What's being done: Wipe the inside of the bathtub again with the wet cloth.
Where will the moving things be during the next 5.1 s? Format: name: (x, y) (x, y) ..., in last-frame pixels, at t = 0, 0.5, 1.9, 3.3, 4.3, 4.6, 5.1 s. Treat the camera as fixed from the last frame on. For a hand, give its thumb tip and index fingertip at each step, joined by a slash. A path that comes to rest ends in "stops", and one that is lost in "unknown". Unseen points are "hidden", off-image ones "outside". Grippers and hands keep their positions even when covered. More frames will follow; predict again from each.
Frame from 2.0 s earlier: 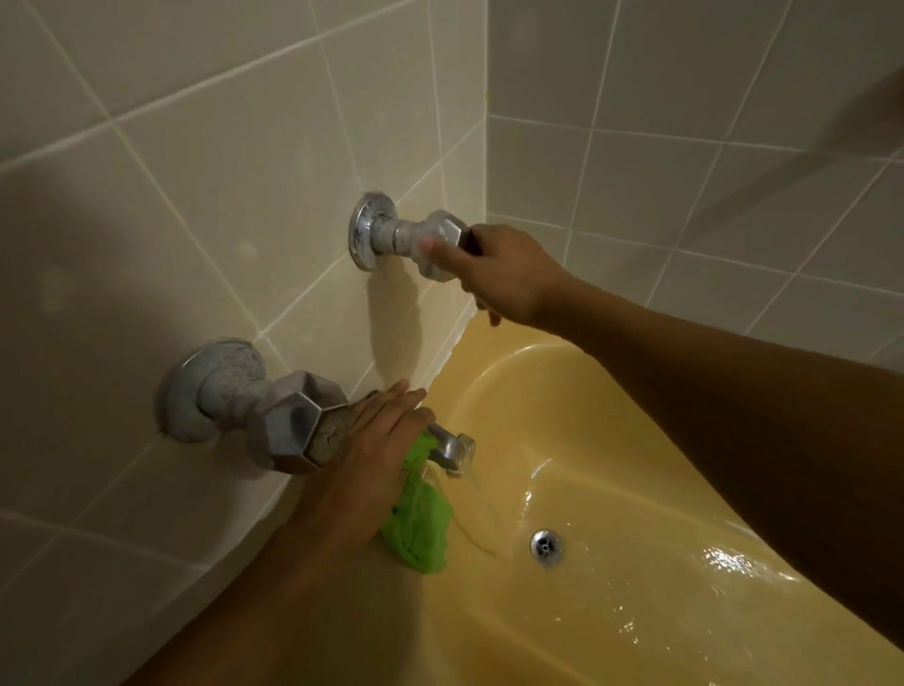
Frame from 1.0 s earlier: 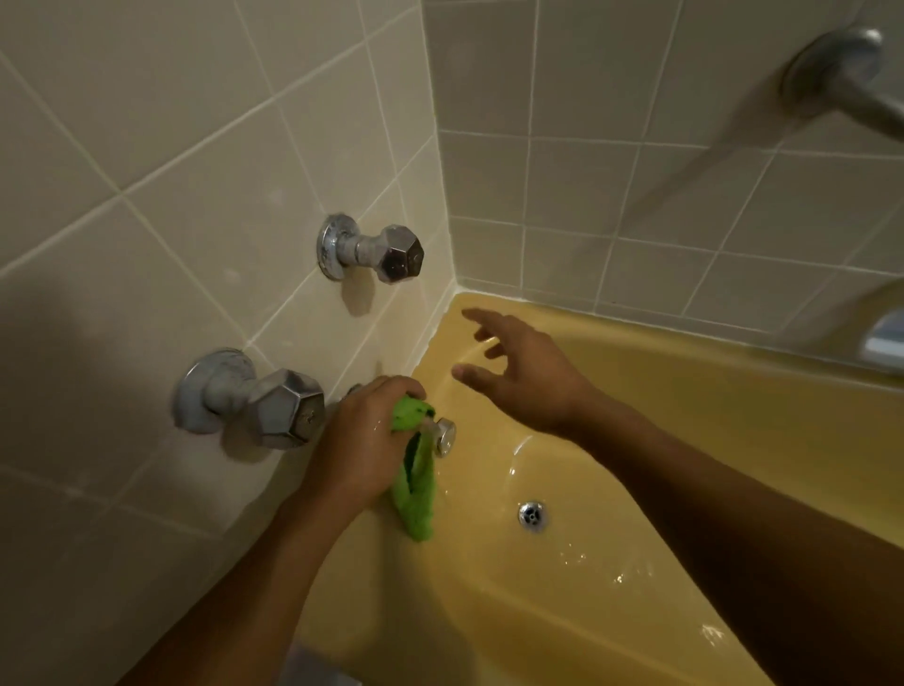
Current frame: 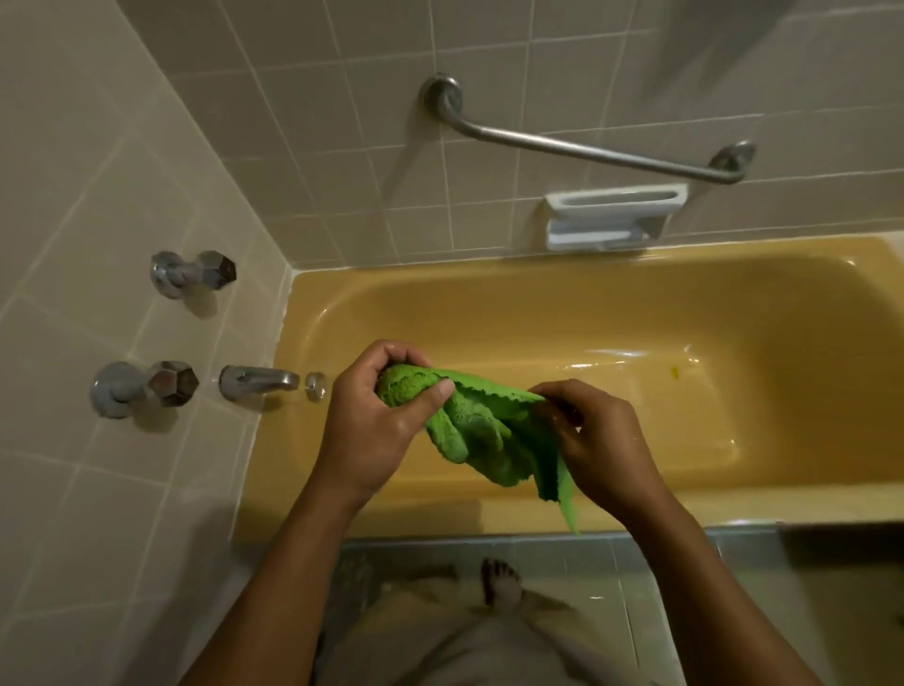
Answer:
green cleaning cloth: (483, 424) (563, 411) outside outside outside outside outside
left hand: (450, 383)/(427, 371) (512, 396)/(510, 370) outside outside outside outside outside
right hand: (545, 404)/(525, 394) (659, 400)/(636, 379) outside outside outside outside outside

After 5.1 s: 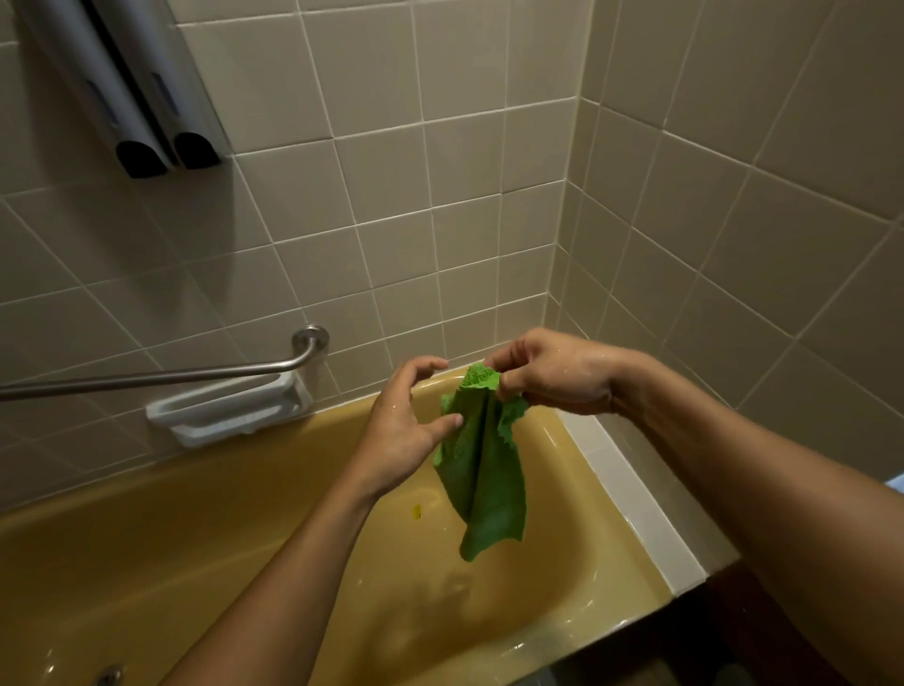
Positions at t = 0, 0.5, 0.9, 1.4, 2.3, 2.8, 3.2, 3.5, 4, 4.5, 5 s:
green cleaning cloth: (484, 460) (483, 439) (438, 388) (453, 521) (437, 539) (435, 500) (445, 537) (447, 591) (440, 531) (426, 522) (440, 479)
left hand: (461, 415)/(454, 367) (420, 389)/(413, 392) (379, 335)/(390, 342) (385, 475)/(391, 468) (376, 518)/(367, 484) (368, 491)/(359, 435) (365, 538)/(380, 473) (370, 557)/(394, 530) (356, 520)/(357, 475) (352, 484)/(357, 435) (369, 465)/(385, 414)
right hand: (499, 388)/(477, 395) (548, 337)/(533, 339) (527, 300)/(521, 318) (505, 445)/(510, 391) (493, 471)/(487, 422) (496, 447)/(493, 402) (488, 516)/(505, 425) (489, 553)/(492, 461) (486, 571)/(487, 452) (496, 462)/(499, 425) (499, 460)/(495, 404)

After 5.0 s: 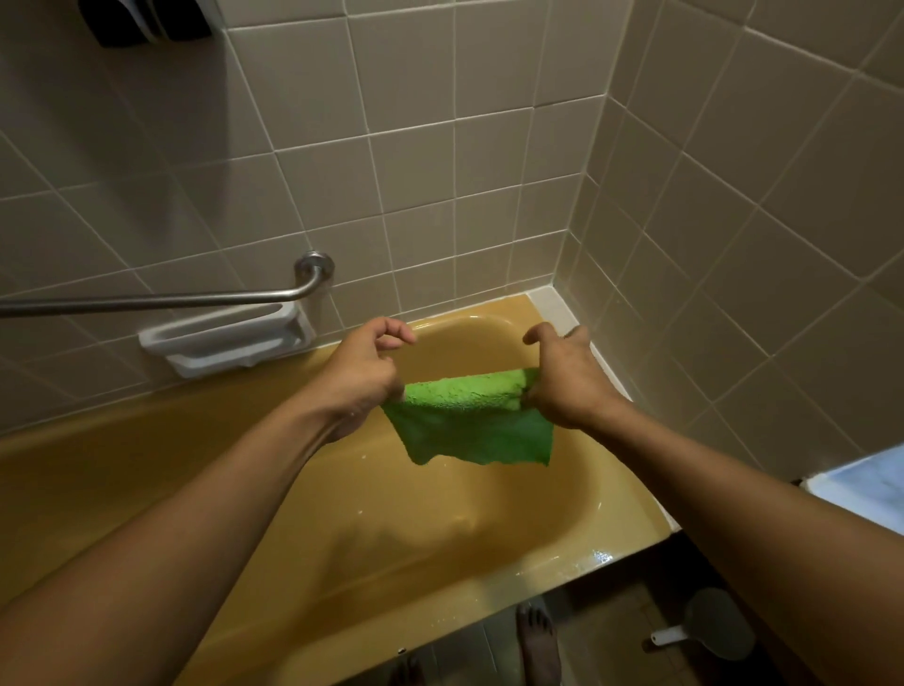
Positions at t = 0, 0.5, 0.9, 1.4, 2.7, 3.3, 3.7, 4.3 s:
green cleaning cloth: (470, 416) (484, 412) (479, 375) (474, 370) (543, 408) (525, 410) (492, 446) (559, 442)
left hand: (397, 398)/(415, 346) (428, 396)/(440, 363) (398, 332)/(401, 337) (389, 320)/(389, 328) (478, 408)/(479, 406) (440, 342)/(443, 324) (441, 381)/(443, 349) (493, 406)/(501, 388)
right hand: (531, 398)/(529, 340) (535, 384)/(523, 366) (529, 334)/(527, 337) (537, 309)/(533, 313) (589, 394)/(582, 395) (554, 401)/(544, 380) (497, 425)/(494, 429) (573, 427)/(565, 429)

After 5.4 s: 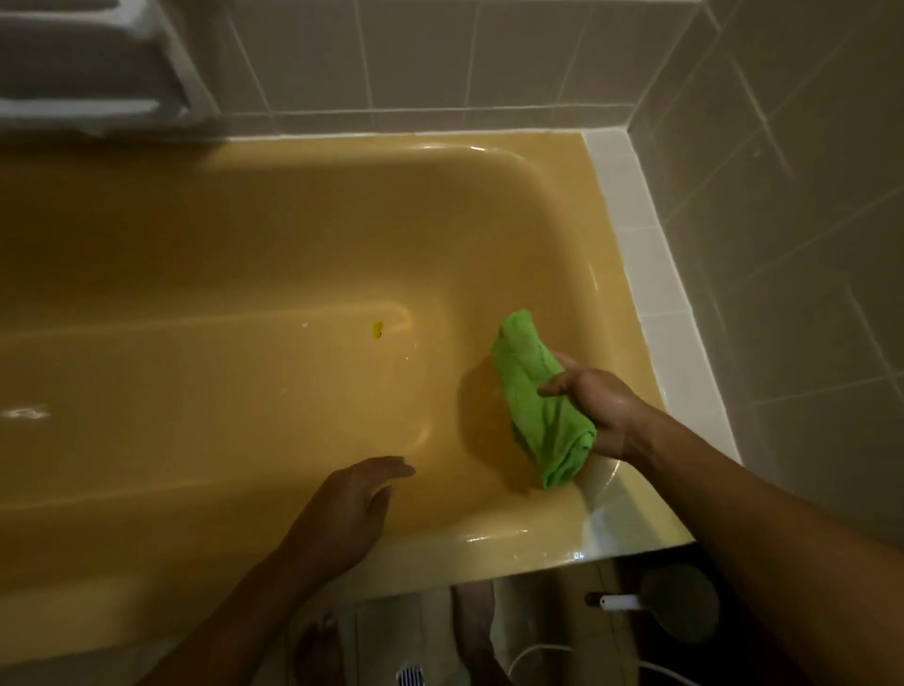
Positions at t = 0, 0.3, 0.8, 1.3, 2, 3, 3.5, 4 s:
green cleaning cloth: (540, 400) (520, 383) (461, 401) (454, 435) (448, 461) (449, 468) (450, 472) (394, 512)
left hand: (386, 488)/(414, 469) (327, 519)/(338, 510) (311, 533)/(323, 515) (324, 519)/(333, 510) (330, 509)/(341, 501) (308, 510)/(327, 511) (285, 520)/(303, 509) (201, 551)/(215, 554)
right hand: (549, 396)/(525, 354) (533, 380)/(493, 356) (471, 390)/(449, 385) (454, 447)/(452, 446) (443, 467)/(429, 463) unknown

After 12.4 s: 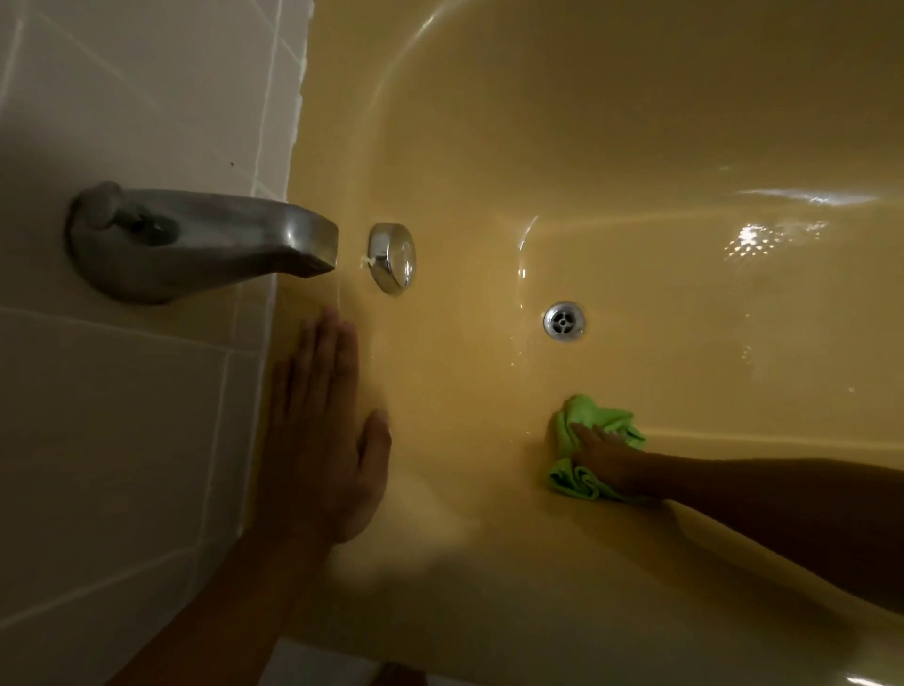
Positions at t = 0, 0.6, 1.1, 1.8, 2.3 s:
green cleaning cloth: hidden (455, 449) (468, 478) (412, 334) (369, 418)

